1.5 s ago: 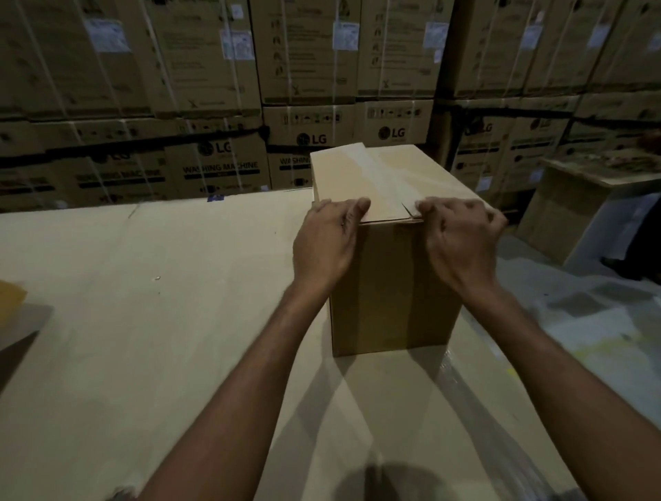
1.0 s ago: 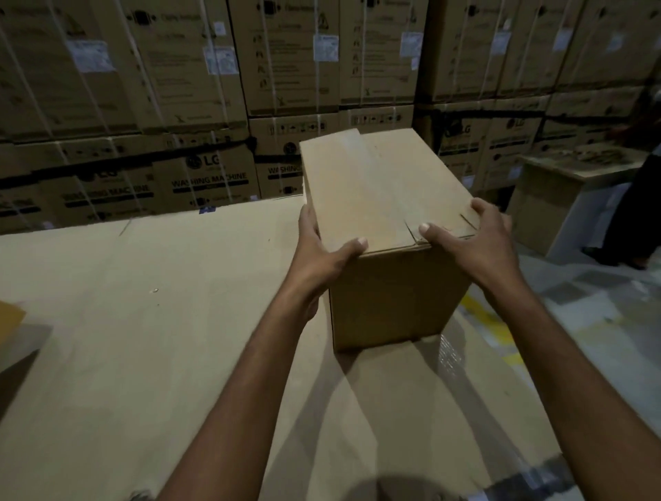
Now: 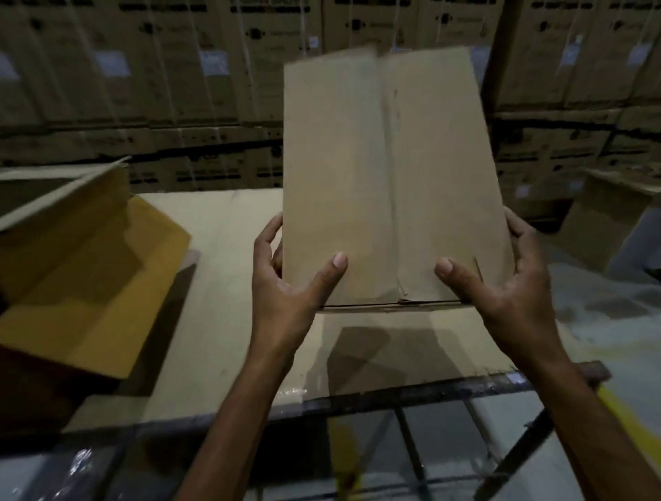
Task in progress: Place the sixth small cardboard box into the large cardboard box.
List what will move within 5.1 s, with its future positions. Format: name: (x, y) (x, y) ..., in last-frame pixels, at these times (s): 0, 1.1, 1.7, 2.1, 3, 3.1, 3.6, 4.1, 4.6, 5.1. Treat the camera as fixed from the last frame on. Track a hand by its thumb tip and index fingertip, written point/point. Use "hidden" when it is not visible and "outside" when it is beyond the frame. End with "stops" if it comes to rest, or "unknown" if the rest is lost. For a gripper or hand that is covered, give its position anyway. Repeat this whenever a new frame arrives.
plain brown cardboard box: (390, 191) outside outside outside outside outside outside outside outside outside
left hand: (340, 260)/(279, 213) outside outside outside outside outside outside outside outside outside
right hand: (440, 266)/(493, 211) outside outside outside outside outside outside outside outside outside

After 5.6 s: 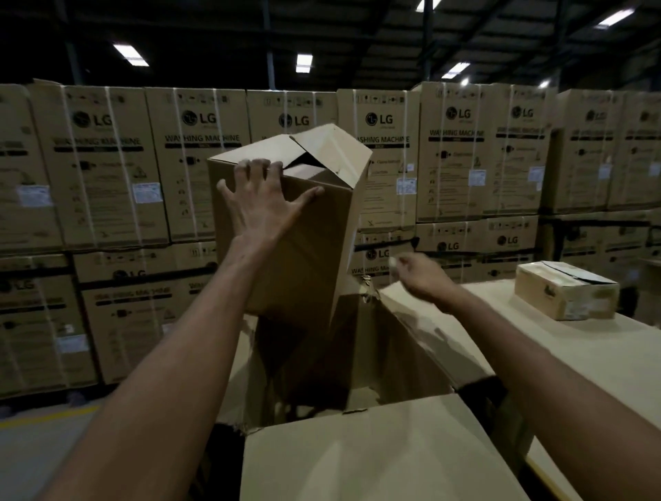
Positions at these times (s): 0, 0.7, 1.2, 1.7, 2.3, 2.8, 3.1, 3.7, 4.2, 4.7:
plain brown cardboard box: (291, 227) (305, 224) (354, 235) (364, 292) (343, 351) (336, 349) (319, 360) (324, 355) (343, 342) (353, 338)
open cardboard box with printed tape on flap: (336, 382) (358, 423) stops
left hand: (312, 188)/(275, 168) (270, 164)/(231, 156) (269, 166)/(241, 170) (258, 219)/(255, 209) (295, 341)/(288, 329) (295, 333)/(286, 331) (221, 263)/(239, 279) (285, 341)/(292, 329) (442, 346)/(444, 343) (336, 302)/(329, 306)
right hand: (390, 248)/(390, 258) (351, 207)/(373, 196) (427, 176)/(437, 158) (435, 210)/(423, 201) (383, 330)/(381, 322) (348, 313)/(342, 310) (279, 308)/(256, 284) (305, 342)/(298, 323) (442, 337)/(443, 330) (372, 290)/(373, 308)

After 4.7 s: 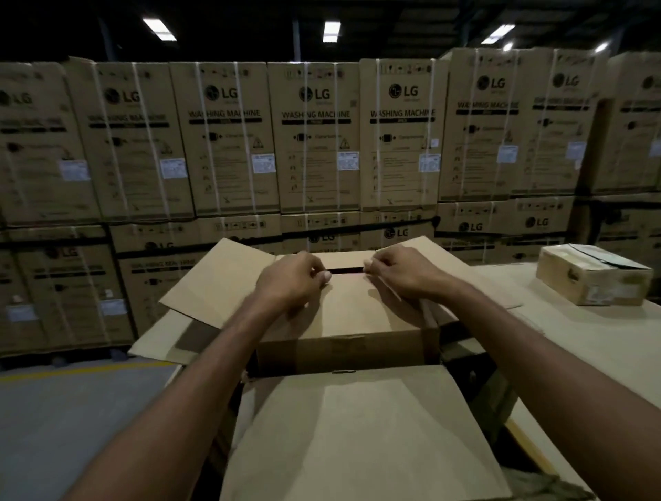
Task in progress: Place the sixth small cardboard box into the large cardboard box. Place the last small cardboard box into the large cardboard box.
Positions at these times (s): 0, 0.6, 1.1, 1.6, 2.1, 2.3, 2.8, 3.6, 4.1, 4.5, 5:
plain brown cardboard box: (346, 305) (344, 322) (348, 330) (337, 366) (335, 369) (339, 364) (337, 334) (330, 312) (296, 273) stops
left hand: (331, 271)/(326, 275) (324, 360)/(321, 365) (309, 316)/(310, 291) (306, 262)/(308, 249) (291, 280)/(299, 249) (279, 284)/(293, 260) (292, 331)/(299, 302) (372, 347)/(369, 327) outside outside outside
right hand: (365, 261)/(366, 278) (386, 356)/(375, 364) (359, 304)/(345, 272) (350, 269)/(341, 248) (357, 276)/(349, 247) (372, 288)/(368, 270) (372, 334)/(378, 311) (445, 353)/(433, 322) outside outside outside

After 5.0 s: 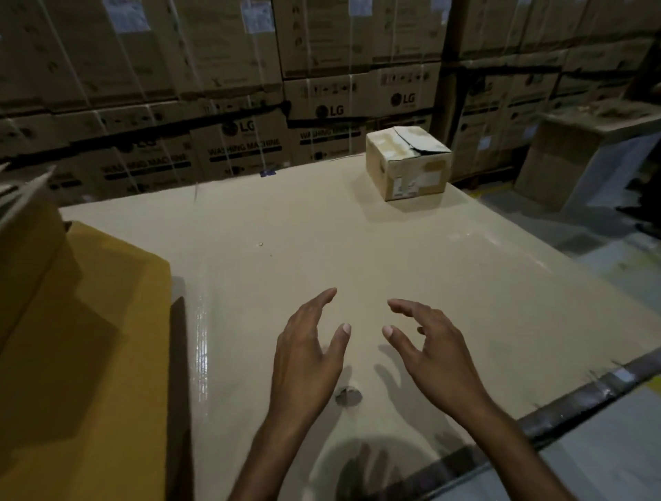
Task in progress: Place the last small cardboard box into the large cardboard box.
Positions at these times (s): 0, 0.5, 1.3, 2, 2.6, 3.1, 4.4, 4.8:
small worn white-topped cardboard box: (408, 162) (408, 162) (408, 162) (408, 162) (408, 162) (409, 161) (537, 184) (594, 236)
left hand: (345, 322)/(335, 287) (459, 301)/(438, 277) outside (650, 209)/(635, 191) (497, 145)/(483, 135) (421, 144)/(402, 149) outside outside
right hand: (388, 326)/(388, 301) (485, 293)/(473, 276) outside (653, 206)/(640, 189) (506, 151)/(495, 143) (459, 142)/(443, 142) (650, 178)/(609, 149) outside

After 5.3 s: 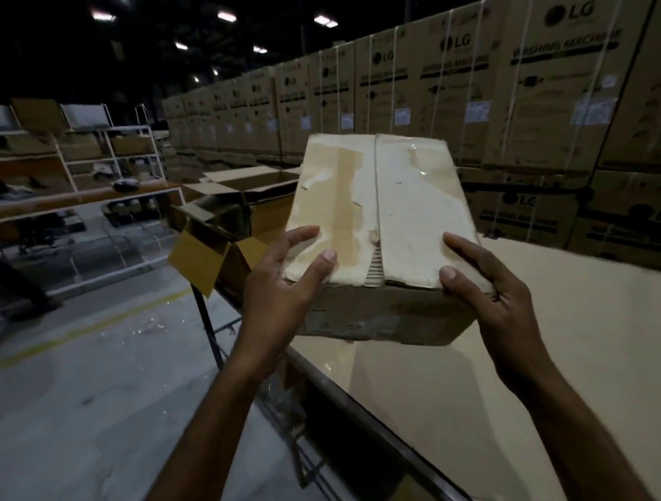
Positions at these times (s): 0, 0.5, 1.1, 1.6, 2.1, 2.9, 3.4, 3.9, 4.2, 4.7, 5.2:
small worn white-topped cardboard box: (380, 238) (298, 148) (229, 108) (235, 123) (252, 167) (269, 206) (284, 225) (277, 218) (282, 223) (284, 224) (276, 218)
left hand: (327, 248)/(317, 224) (245, 155)/(241, 139) (188, 125)/(185, 111) (201, 133)/(201, 124) (218, 149)/(224, 144) (228, 198)/(237, 204) unknown
right hand: (445, 267)/(445, 230) (323, 165)/(328, 141) (235, 136)/(240, 117) (230, 143)/(235, 126) (240, 160)/(248, 153) (248, 203)/(254, 208) (264, 213)/(264, 215) (275, 198)/(278, 200) (276, 201)/(278, 206) (275, 215)/(281, 216) (266, 211)/(262, 196)

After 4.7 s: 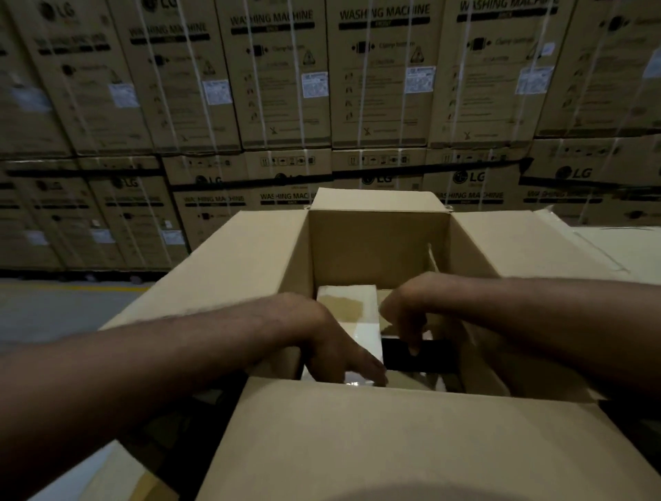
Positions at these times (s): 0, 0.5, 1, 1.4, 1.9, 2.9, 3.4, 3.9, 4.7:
small worn white-topped cardboard box: (387, 341) (381, 338) (380, 330) (379, 325) (382, 323) (381, 323) (380, 330) (378, 319) (377, 307)
left hand: (344, 397)/(383, 369) (323, 327)/(321, 322) unknown
right hand: (418, 344)/(409, 331) (407, 346)/(333, 299) unknown

